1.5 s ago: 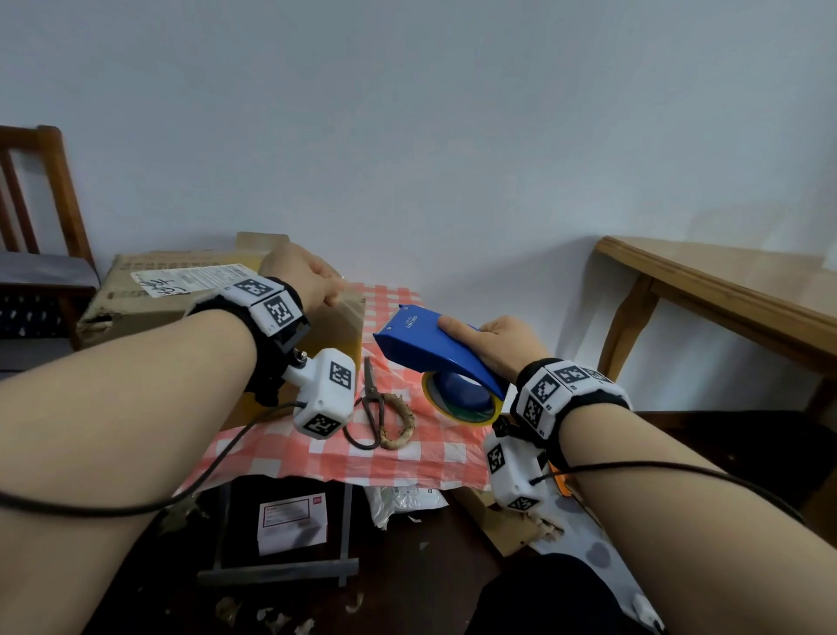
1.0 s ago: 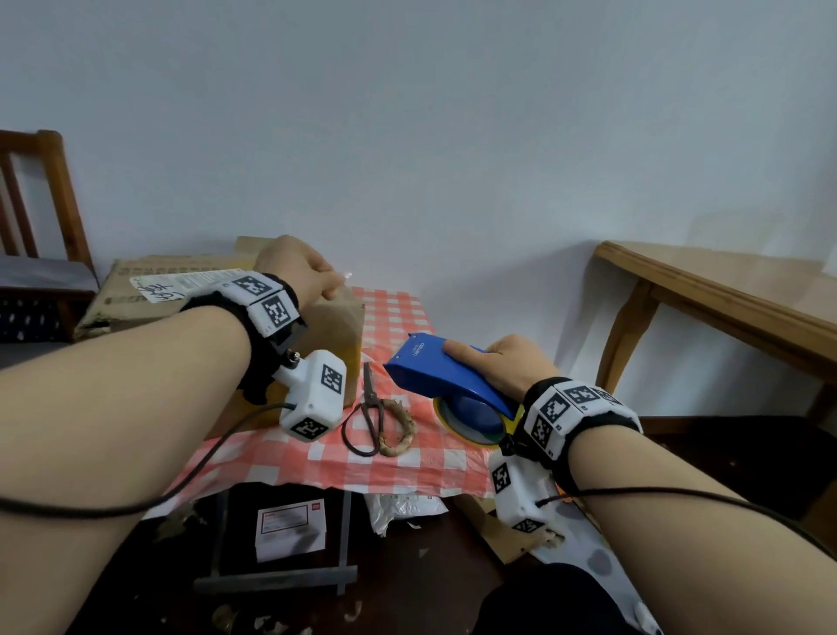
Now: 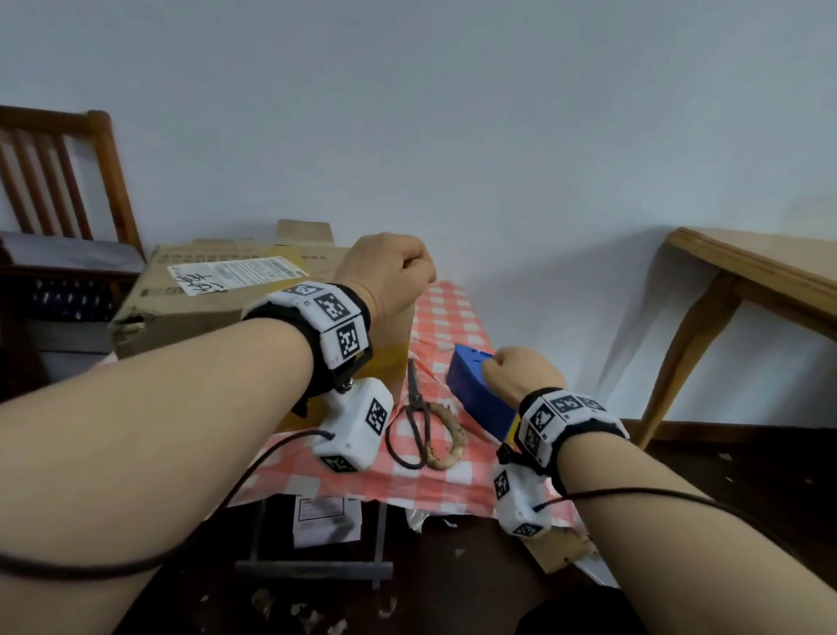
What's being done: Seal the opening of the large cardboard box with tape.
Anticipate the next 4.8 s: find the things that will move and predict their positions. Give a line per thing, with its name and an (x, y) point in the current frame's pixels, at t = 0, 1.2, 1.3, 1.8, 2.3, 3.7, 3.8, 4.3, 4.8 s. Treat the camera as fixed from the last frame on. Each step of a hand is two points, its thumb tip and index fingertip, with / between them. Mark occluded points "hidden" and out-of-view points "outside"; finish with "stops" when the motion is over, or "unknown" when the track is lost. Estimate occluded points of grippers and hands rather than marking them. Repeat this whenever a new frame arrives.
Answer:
blue tape dispenser: (481, 393) (440, 387) stops
strip of clear tape: hidden (179, 329) (237, 328) (160, 304) (128, 341) (131, 355) (133, 349) (133, 350) (121, 352)
left hand: (417, 262)/(434, 279) (76, 274)/(120, 248) (32, 282)/(17, 209) (156, 345)/(148, 288) (159, 341)/(147, 303) (143, 349)/(140, 308) (141, 352)/(142, 308) (143, 294)/(128, 310) (142, 305)/(136, 308)
right hand: (493, 365)/(495, 382) (192, 312)/(206, 320) (207, 307)/(223, 315) (168, 304)/(167, 314) (139, 336)/(140, 331) (140, 322)/(138, 331) (139, 318)/(135, 330) (132, 317)/(147, 327) (115, 347)/(138, 347)

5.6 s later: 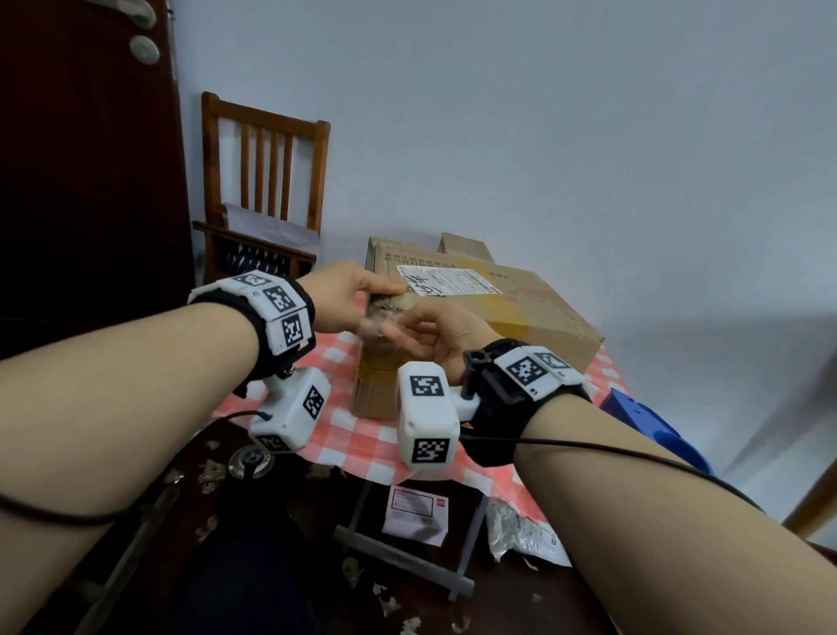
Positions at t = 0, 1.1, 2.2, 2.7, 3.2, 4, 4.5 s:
left hand: (388, 342)/(405, 288) (386, 326)/(400, 287) (389, 320)/(394, 295) (379, 318)/(395, 290) (380, 336)/(389, 298) (388, 323)/(390, 304) (384, 340)/(389, 299)
right hand: (396, 327)/(395, 324) (373, 331)/(372, 339) (369, 354)/(374, 359) (373, 360)/(375, 358) (370, 357)/(373, 357) (364, 349)/(368, 364) (349, 424)/(376, 433)

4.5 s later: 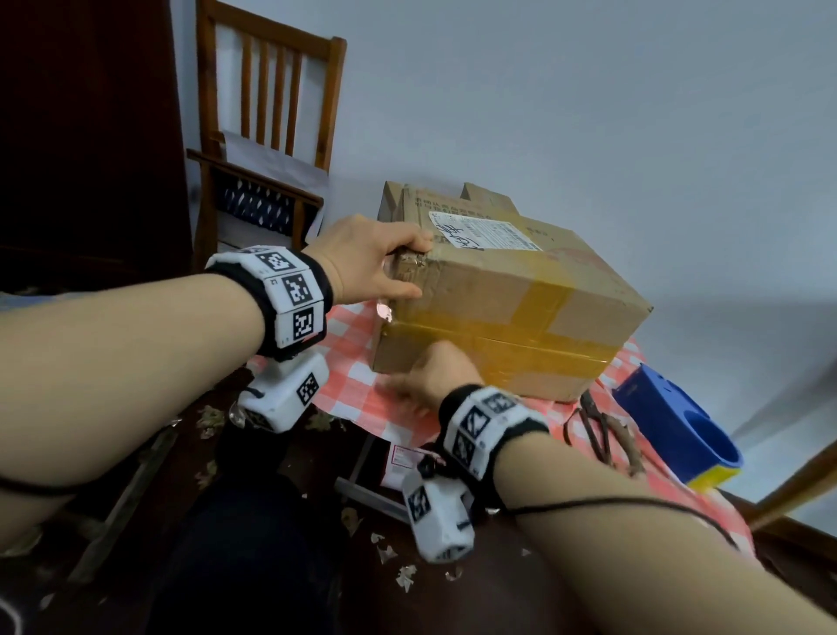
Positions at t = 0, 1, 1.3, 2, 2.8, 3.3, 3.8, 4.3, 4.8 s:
strip of clear tape: (403, 279) (409, 277) (409, 275) (408, 262) (438, 256) (427, 265) (415, 269) (415, 256) (390, 266)
left hand: (416, 296)/(422, 250) (402, 307)/(421, 253) (395, 283)/(434, 243) (390, 229)/(429, 219) (451, 264)/(438, 233) (413, 316)/(439, 226) (411, 306)/(439, 229) (401, 274)/(403, 245) (392, 266)/(384, 272)
right hand: (371, 385)/(399, 396) (407, 298)/(421, 217) (403, 297)/(426, 215) (389, 261)/(417, 222) (442, 274)/(448, 255) (438, 281)/(434, 245) (401, 309)/(435, 238) (417, 262)/(400, 228) (393, 245)/(399, 235)

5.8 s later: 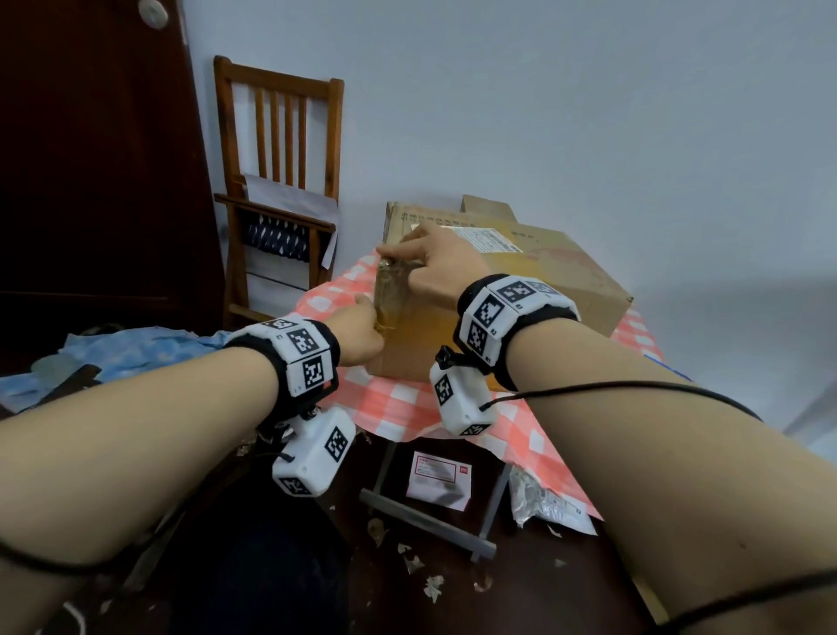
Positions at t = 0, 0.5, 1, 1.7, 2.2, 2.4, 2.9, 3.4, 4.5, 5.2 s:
strip of clear tape: (391, 283) (385, 282) (399, 268) (406, 265) (399, 265) (405, 256) (384, 271) (388, 270) (393, 265) (417, 247)
left hand: (379, 333)/(370, 313) (367, 299)/(365, 304) (395, 295)/(402, 243) (405, 276)/(406, 253) (399, 288)/(399, 243) (398, 261)/(400, 251) (375, 241)/(395, 244) (370, 254)/(395, 248) (379, 259)/(395, 245) (410, 267)/(411, 246)
right hand: (413, 275)/(379, 247) (382, 316)/(398, 247) (402, 282)/(405, 237) (401, 277)/(402, 249) (394, 281)/(403, 252) (415, 251)/(412, 253) (372, 316)/(392, 226) (359, 298)/(382, 243) (399, 271)/(393, 237) (404, 278)/(419, 230)

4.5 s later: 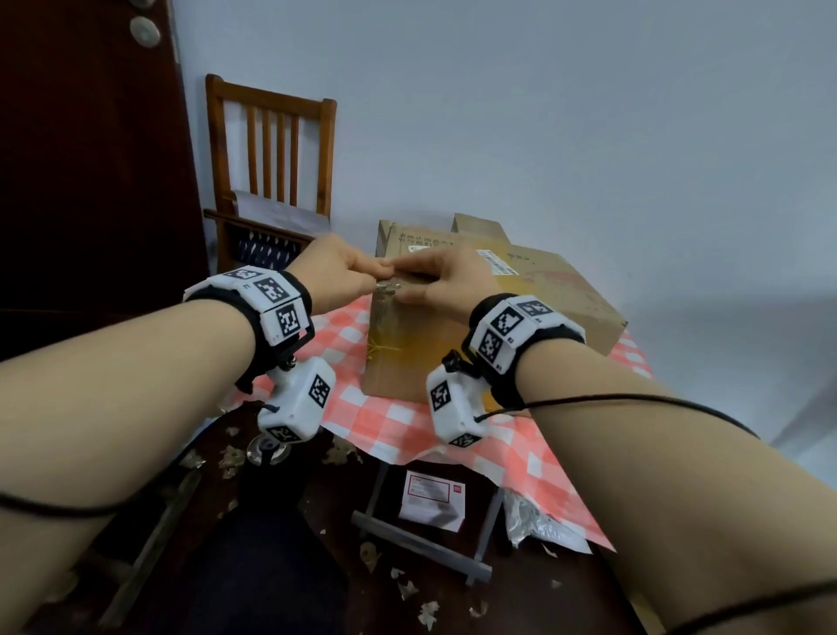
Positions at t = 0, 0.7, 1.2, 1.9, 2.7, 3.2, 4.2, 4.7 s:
strip of clear tape: (390, 288) (414, 270) (417, 287) (407, 283) (403, 281) (409, 279) (387, 293) (387, 293)
left hand: (375, 282)/(391, 268) (407, 290)/(407, 270) (420, 291)/(420, 281) (400, 290)/(401, 270) (390, 256)/(374, 291) (405, 249)/(379, 290) (364, 313)/(380, 290) (363, 281)/(393, 263)
right hand: (396, 294)/(389, 260) (400, 302)/(415, 254) (416, 300)/(406, 271) (406, 310)/(408, 272) (407, 312)/(406, 276) (413, 310)/(410, 283) (377, 323)/(405, 260) (372, 321)/(390, 270)

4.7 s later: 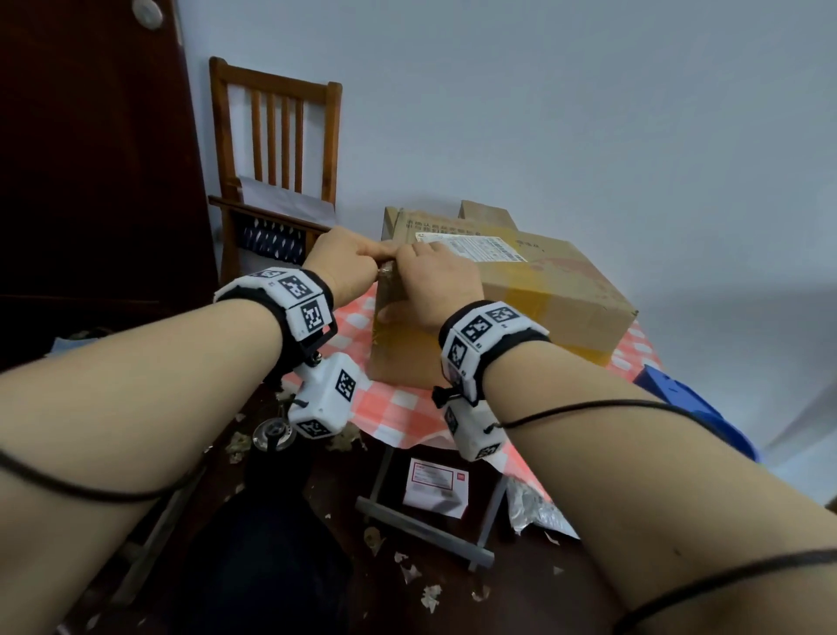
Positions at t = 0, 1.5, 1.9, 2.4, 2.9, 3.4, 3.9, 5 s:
blue tape dispenser: (696, 410) hidden hidden hidden hidden hidden hidden (754, 435)
strip of clear tape: (388, 280) (388, 280) (403, 267) (423, 275) (404, 278) stops
left hand: (367, 267)/(398, 249) (370, 263)/(395, 248) (402, 246)/(390, 278) (422, 248)/(380, 235) (384, 236)/(379, 267) (392, 249)/(400, 276) (385, 327)/(392, 288) (623, 330)/(659, 300)
right hand: (376, 308)/(395, 256) (391, 301)/(405, 268) (414, 260)/(411, 257) (441, 266)/(408, 251) (442, 268)/(405, 250) (413, 278)/(405, 252) (416, 292)/(404, 255) (696, 413)/(703, 408)

